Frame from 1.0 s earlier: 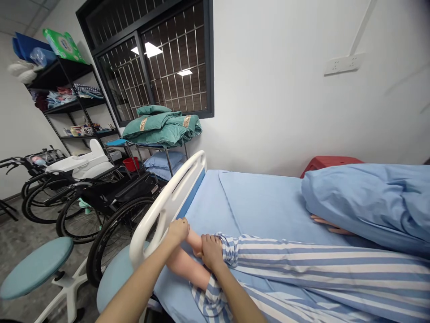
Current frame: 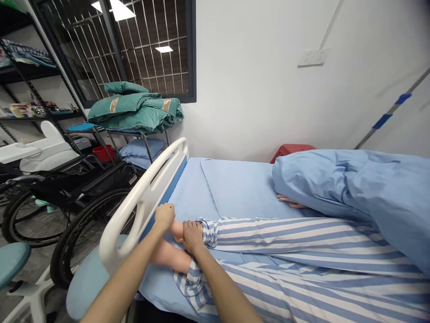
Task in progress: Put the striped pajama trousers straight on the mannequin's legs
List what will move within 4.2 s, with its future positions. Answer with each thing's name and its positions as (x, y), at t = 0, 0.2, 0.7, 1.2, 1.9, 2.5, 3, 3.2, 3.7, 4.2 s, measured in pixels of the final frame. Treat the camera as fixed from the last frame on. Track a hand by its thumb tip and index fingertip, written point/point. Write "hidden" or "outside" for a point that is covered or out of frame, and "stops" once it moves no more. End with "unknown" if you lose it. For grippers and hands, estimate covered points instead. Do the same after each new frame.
left hand: (172, 210)/(171, 209) (169, 212)/(171, 207) (157, 236)/(158, 234) (162, 232)/(159, 236) (155, 231)/(154, 233) (162, 232)/(160, 236) (160, 229)/(157, 233) (156, 231)/(156, 234) unknown
right hand: (181, 238)/(185, 227) (181, 239)/(184, 227) (179, 238)/(182, 229) (171, 274)/(174, 248) (172, 272)/(176, 248) stops

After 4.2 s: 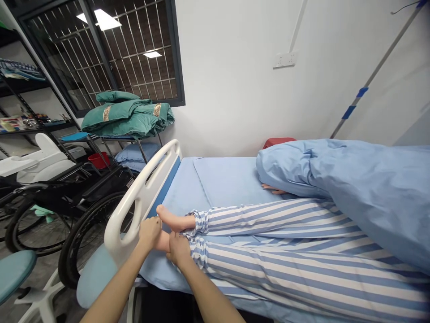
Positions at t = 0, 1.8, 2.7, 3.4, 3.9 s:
right hand: (168, 255)/(171, 237) (172, 230)/(176, 224) (174, 233)/(178, 221) stops

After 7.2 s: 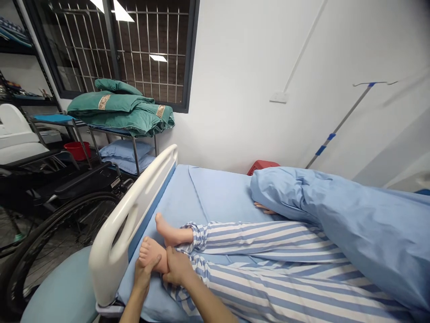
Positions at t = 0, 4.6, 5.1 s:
right hand: (166, 279)/(167, 256) (223, 270)/(221, 267) (222, 269)/(221, 267)

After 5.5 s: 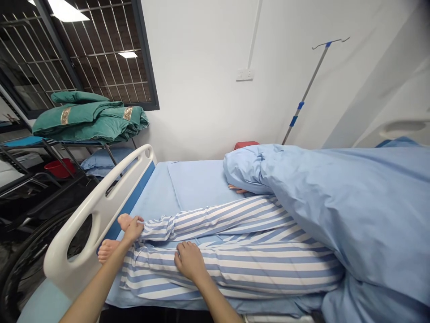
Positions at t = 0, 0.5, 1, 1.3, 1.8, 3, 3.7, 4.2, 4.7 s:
right hand: (177, 253)/(179, 253) (178, 253)/(179, 252) (178, 253)/(179, 252) (178, 253)/(179, 252) (178, 253)/(179, 252) (174, 248)/(174, 248) (156, 204)/(159, 212) (158, 208)/(159, 217) (157, 209)/(159, 219)

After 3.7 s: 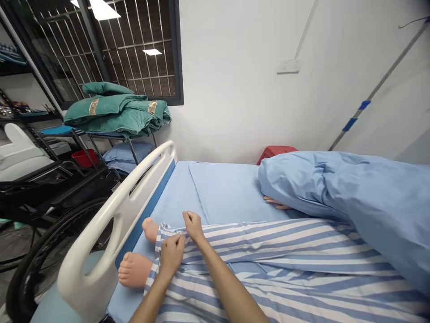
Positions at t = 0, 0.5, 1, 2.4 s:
left hand: (184, 236)/(184, 250) (183, 218)/(183, 228) unknown
right hand: (185, 212)/(189, 224) (187, 217)/(186, 229) (185, 219)/(187, 231) (193, 212)/(192, 223)

